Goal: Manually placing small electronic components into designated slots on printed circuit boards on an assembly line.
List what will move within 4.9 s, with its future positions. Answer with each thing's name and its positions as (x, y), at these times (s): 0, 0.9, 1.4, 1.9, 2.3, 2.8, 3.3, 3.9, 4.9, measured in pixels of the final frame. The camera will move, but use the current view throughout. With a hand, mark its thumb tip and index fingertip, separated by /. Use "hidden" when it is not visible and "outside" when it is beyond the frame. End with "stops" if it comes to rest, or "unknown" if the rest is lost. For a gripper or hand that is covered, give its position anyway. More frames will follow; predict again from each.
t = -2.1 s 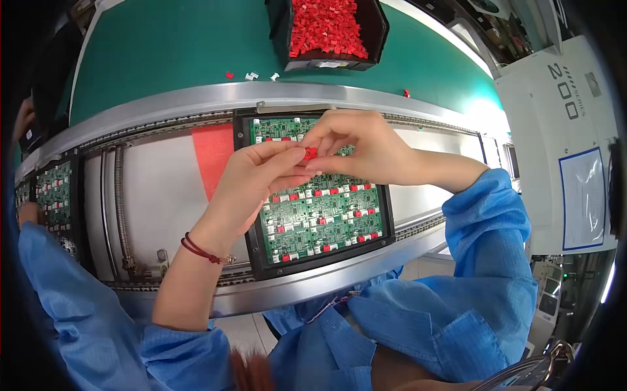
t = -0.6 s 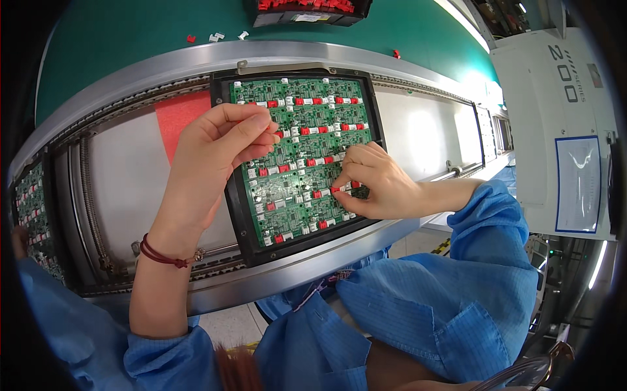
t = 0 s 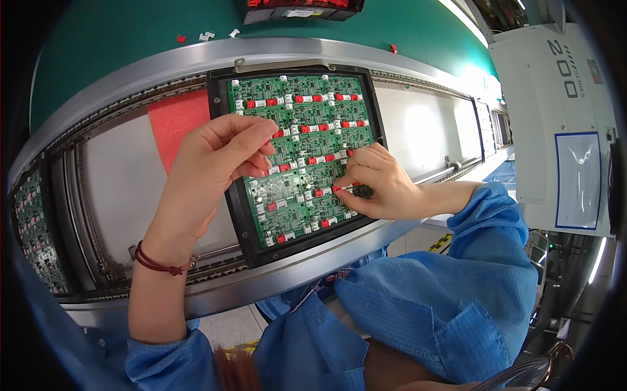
small red connector: (277, 134) (298, 165) (344, 217) (341, 215) (341, 220) stops
small red connector: hidden hidden (254, 154) hidden hidden hidden (248, 166) (310, 164) (283, 203)
left hand: (261, 128)/(271, 129) (278, 164)/(298, 159) (263, 152)/(282, 138) (249, 143)/(261, 148) (257, 175)/(264, 166) (220, 175)/(236, 150) (208, 160)/(225, 141) (197, 166)/(213, 152) (178, 171)/(194, 157)
right hand: (342, 196)/(341, 188) (298, 186)/(293, 156) (350, 223)/(349, 213) (345, 218)/(348, 211) (316, 204)/(311, 188) (243, 197)/(239, 172) (245, 187)/(239, 172) (306, 183)/(298, 170) (286, 211)/(279, 202)

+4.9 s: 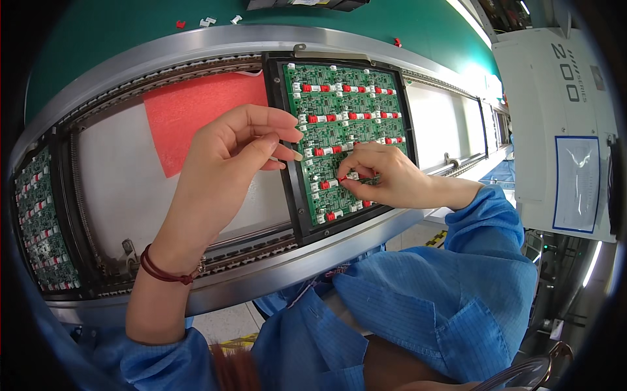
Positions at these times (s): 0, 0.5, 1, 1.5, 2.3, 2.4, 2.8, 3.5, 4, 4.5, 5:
small red connector: hidden hidden hidden hidden outside (223, 88) (220, 115) (218, 163) (264, 231) (338, 214) (335, 216)
left hand: (273, 136)/(291, 123) (263, 141)/(279, 129) (249, 144)/(268, 129) (229, 190)/(226, 195) (223, 162)/(223, 153) (203, 125)/(211, 109) (208, 152)/(235, 125) (198, 171)/(226, 154) (246, 236)/(261, 222) (218, 203)/(227, 188) (208, 200)/(220, 190)
right hand: (351, 185)/(344, 177) (347, 188)/(342, 180) (363, 167)/(351, 147) outside (252, 5)/outside (244, 98)/(234, 79) (251, 161)/(235, 138) (235, 169)/(210, 154) (282, 235)/(262, 227) (348, 220)/(347, 216) (343, 222)/(342, 216)

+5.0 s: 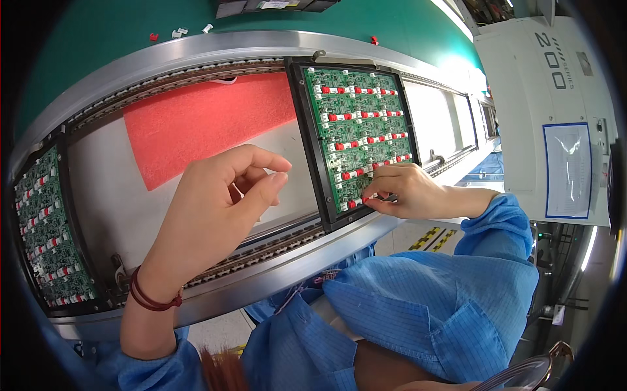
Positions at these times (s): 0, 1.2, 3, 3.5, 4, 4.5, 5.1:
small red connector: hidden hidden hidden (32, 192) (25, 186) hidden (62, 137)
black tray of green circuit boards: (47, 229) (47, 229) (111, 227) (131, 204) stops
left hand: (273, 180)/(281, 173) (190, 241)/(187, 234) (150, 376)/(135, 289) (24, 164)/(46, 142) (27, 163)/(48, 138) unknown
right hand: (373, 204)/(371, 199) outside unknown

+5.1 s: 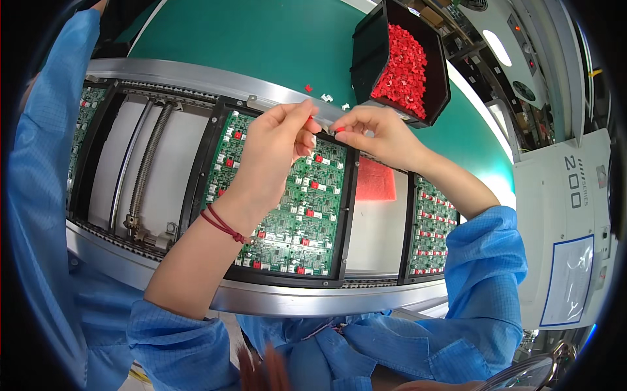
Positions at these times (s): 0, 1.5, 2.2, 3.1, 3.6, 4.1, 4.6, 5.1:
small red connector: (339, 130) (334, 157) (334, 162) stops
small red connector: hidden hidden (322, 143) (330, 186) stops
small red connector: hidden hidden hidden hidden hidden hidden (307, 155) (309, 171)
right hand: (343, 139)/(335, 130) (334, 159)/(329, 150) (328, 146)/(324, 128) (329, 187)/(331, 183) (331, 187)/(331, 183) (328, 182)/(319, 170) (301, 160)/(300, 138) (307, 176)/(304, 164)

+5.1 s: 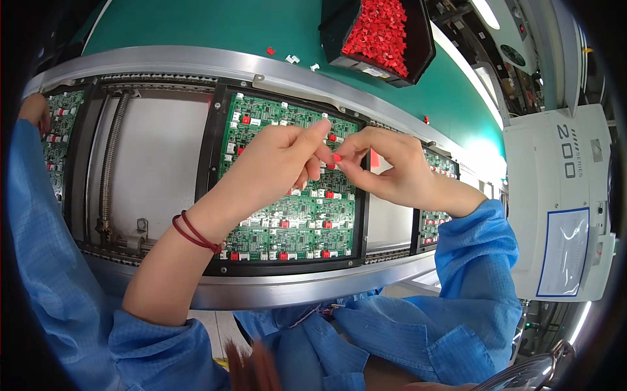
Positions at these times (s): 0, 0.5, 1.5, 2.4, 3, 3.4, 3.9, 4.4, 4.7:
small red connector: (337, 158) (348, 202) (344, 195) stops
small red connector: hidden hidden hidden hidden (320, 210) (314, 212) (352, 206) stops
left hand: (328, 130)/(319, 165) (303, 141)/(308, 143) (304, 153)/(302, 148) (310, 153)/(291, 175) (293, 138)/(289, 146) (281, 142)/(280, 149) (271, 107)/(265, 117) (516, 267)/(464, 248) outside/(437, 372)
right hand: (346, 168)/(343, 157) (354, 208)/(353, 199) (348, 197)/(347, 191) (312, 186)/(308, 150) (347, 227)/(344, 219) (341, 227)/(341, 220) (366, 195)/(378, 209) (525, 54)/(500, 56) (463, 4)/outside

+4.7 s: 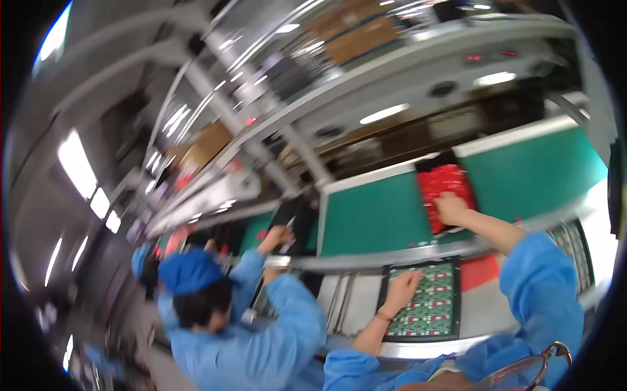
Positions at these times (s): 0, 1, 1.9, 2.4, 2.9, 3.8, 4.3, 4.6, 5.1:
small red connector: hidden hidden (433, 259) (428, 267) (432, 271) (430, 292) (431, 290) (433, 291) (436, 296)
small red connector: hidden hidden hidden hidden hidden (402, 263) (412, 273) (418, 286) (420, 287)
left hand: (419, 272)/(418, 274) (400, 255)/(403, 258) (426, 254)/(436, 258) (424, 269)/(428, 268) (408, 260)/(411, 260) (401, 264)/(403, 263) (409, 275)/(409, 274) (416, 288)/(415, 286) (417, 289)/(415, 287)
right hand: (442, 214)/(440, 205) (424, 194)/(422, 188) (433, 263)/(431, 260) (430, 269)/(429, 264) (433, 270)/(430, 271) (431, 292)/(429, 294) (433, 289)/(431, 291) (435, 291)/(433, 293) (438, 297)/(439, 295)

